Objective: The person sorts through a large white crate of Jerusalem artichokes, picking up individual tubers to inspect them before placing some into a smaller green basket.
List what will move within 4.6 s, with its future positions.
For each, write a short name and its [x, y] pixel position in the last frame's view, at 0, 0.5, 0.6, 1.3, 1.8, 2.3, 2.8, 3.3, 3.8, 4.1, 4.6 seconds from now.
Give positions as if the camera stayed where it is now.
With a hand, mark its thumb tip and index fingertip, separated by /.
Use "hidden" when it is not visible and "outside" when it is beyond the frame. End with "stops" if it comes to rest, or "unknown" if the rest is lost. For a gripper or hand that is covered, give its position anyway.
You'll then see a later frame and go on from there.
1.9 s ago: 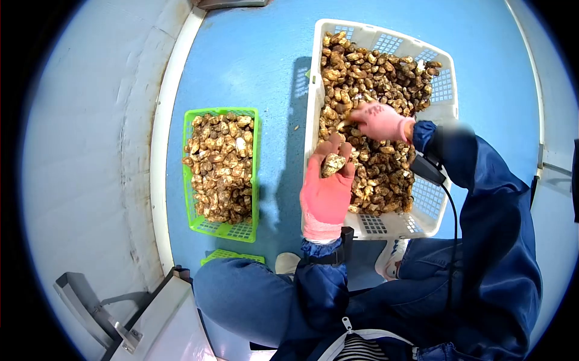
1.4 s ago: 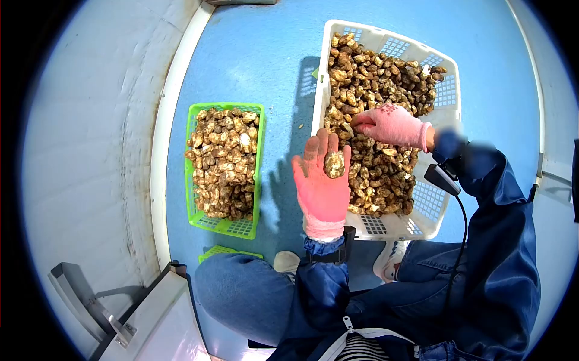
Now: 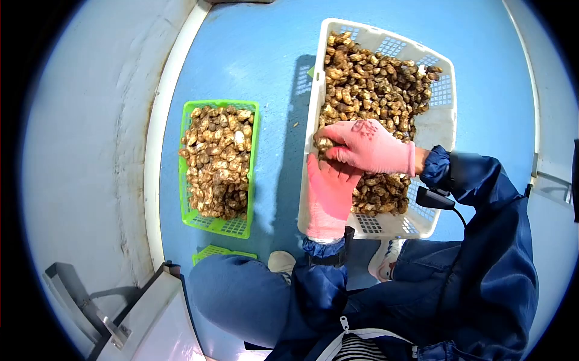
large pale knobby tuber: [323, 144] [250, 178] [250, 178] [250, 178] [257, 189] [265, 200] [273, 212] hidden hidden hidden hidden
handful of tan-brown tubers: hidden hidden hidden hidden [375, 115] [379, 120] [384, 102] [364, 136] [337, 176] stops
left hand: [312, 151]/[334, 140] [339, 159]/[355, 149] [337, 159]/[353, 148] [281, 209]/[284, 197] [380, 241]/[376, 240] [369, 251]/[367, 240] [295, 221]/[275, 211] [326, 155]/[336, 146] [322, 158]/[332, 154] [326, 160]/[332, 157] [326, 160]/[334, 158]
right hand: [333, 151]/[326, 140] [348, 90]/[338, 89] [361, 84]/[358, 82] [365, 100]/[364, 91] [385, 111]/[373, 102] [392, 121]/[376, 111] [390, 98]/[384, 92] [360, 106]/[361, 101] [346, 105]/[357, 103] [352, 105]/[353, 103] [339, 98]/[344, 100]

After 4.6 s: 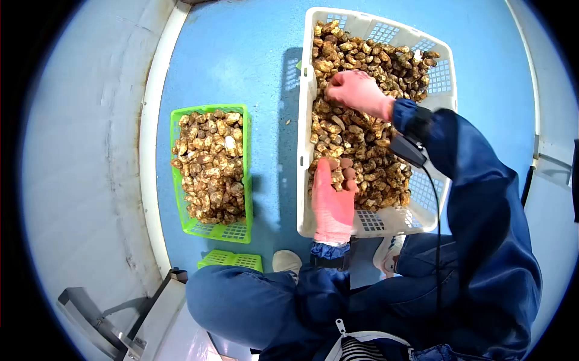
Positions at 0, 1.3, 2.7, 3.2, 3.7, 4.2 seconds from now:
handful of tan-brown tubers: [338, 179] [212, 210] hidden hidden hidden hidden
left hand: [321, 162]/[330, 158] [204, 208]/[210, 178] [320, 165]/[334, 151] [325, 168]/[339, 153] [331, 165]/[345, 152] [320, 165]/[332, 151]
right hand: [331, 92]/[336, 93] [342, 104]/[340, 107] [359, 116]/[351, 104] [360, 105]/[356, 101] [356, 117]/[362, 107] [362, 117]/[357, 119]

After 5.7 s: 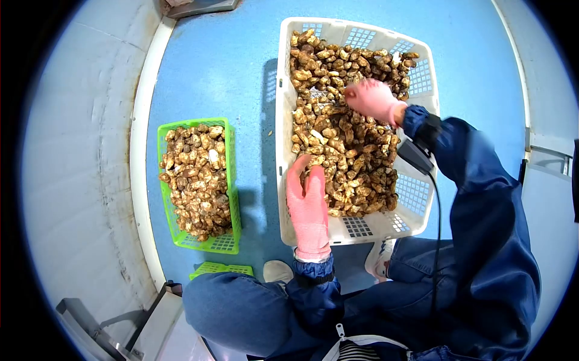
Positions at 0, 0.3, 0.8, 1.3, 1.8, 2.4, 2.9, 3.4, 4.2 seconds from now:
handful of tan-brown tubers: hidden hidden [325, 177] [326, 184] [318, 186] [321, 186] [328, 185] [317, 167] [312, 178]
left hand: [321, 169]/[307, 155] [317, 164]/[318, 151] [313, 167]/[321, 160] [312, 163]/[322, 156] [305, 165]/[309, 155] [311, 166]/[310, 156] [315, 165]/[318, 156] [312, 170]/[309, 156] [297, 168]/[302, 153]
right hand: [349, 98]/[351, 97] [334, 83]/[342, 86] [345, 88]/[352, 86] [340, 102]/[341, 101] [332, 118]/[333, 114] [332, 121]/[323, 117] [337, 129]/[333, 122] [305, 93]/[313, 89] [329, 114]/[319, 115]

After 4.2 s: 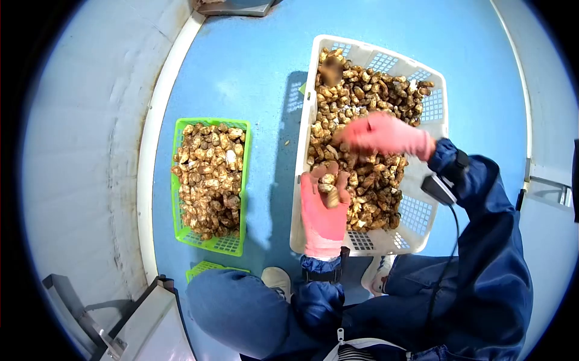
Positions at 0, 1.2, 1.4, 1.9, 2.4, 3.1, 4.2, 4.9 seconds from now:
handful of tan-brown tubers: [329, 189] [221, 221] hidden hidden hidden hidden hidden hidden
handful of tan-brown tubers: hidden hidden hidden [331, 199] [342, 183] [356, 194] [356, 194] [344, 175]
left hand: [317, 178]/[322, 164] [216, 207]/[215, 191] [224, 205]/[233, 178] [322, 184]/[327, 173] [331, 165]/[341, 159] [349, 170]/[354, 168] [344, 174]/[344, 168] [350, 175]/[343, 158]
right hand: [352, 132]/[342, 131] [351, 115]/[349, 124] [353, 131]/[347, 138] [327, 107]/[336, 112] [376, 98]/[375, 92] [361, 119]/[368, 112] [358, 164]/[349, 153] [369, 134]/[371, 130]

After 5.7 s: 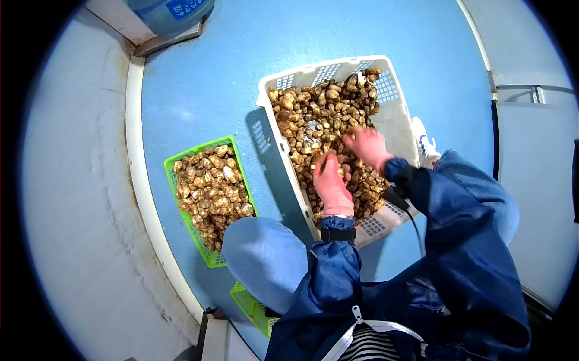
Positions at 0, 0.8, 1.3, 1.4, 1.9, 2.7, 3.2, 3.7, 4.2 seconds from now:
handful of tan-brown tubers: [340, 171] [333, 172] [283, 184] [256, 190] hidden hidden hidden hidden hidden
handful of tan-brown tubers: hidden hidden hidden hidden hidden [321, 165] [327, 181] [331, 171] [325, 162]
left hand: [331, 153]/[331, 148] [323, 157]/[322, 153] [262, 175]/[269, 169] [234, 184]/[238, 170] [254, 171]/[258, 155] [308, 159]/[311, 151] [303, 172]/[317, 171] [318, 158]/[315, 155] [328, 153]/[322, 148]
right hand: [344, 140]/[353, 138] [338, 129]/[339, 127] [314, 141]/[315, 137] [323, 140]/[317, 135] [327, 122]/[316, 121] [332, 135]/[339, 130] [332, 136]/[341, 129] [325, 144]/[322, 136] [337, 112]/[335, 117]

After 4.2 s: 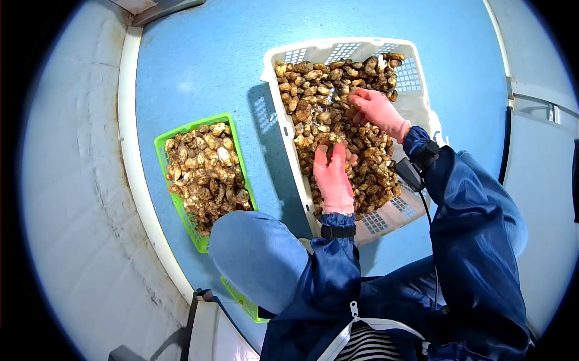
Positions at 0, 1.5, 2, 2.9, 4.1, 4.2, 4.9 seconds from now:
handful of tan-brown tubers: [333, 152] [318, 159] [329, 154] [342, 157] [337, 158] [334, 154] [197, 232]
left hand: [338, 142]/[332, 135] [297, 154]/[303, 139] [308, 151]/[310, 138] [328, 149]/[327, 143] [316, 139]/[328, 133] [306, 135]/[326, 125] [178, 227]/[191, 217]
right hand: [352, 96]/[349, 102] [331, 123]/[331, 120] [345, 142]/[343, 136] [345, 91]/[347, 87] [363, 101]/[349, 108] [353, 136]/[345, 131] [362, 87]/[354, 92]

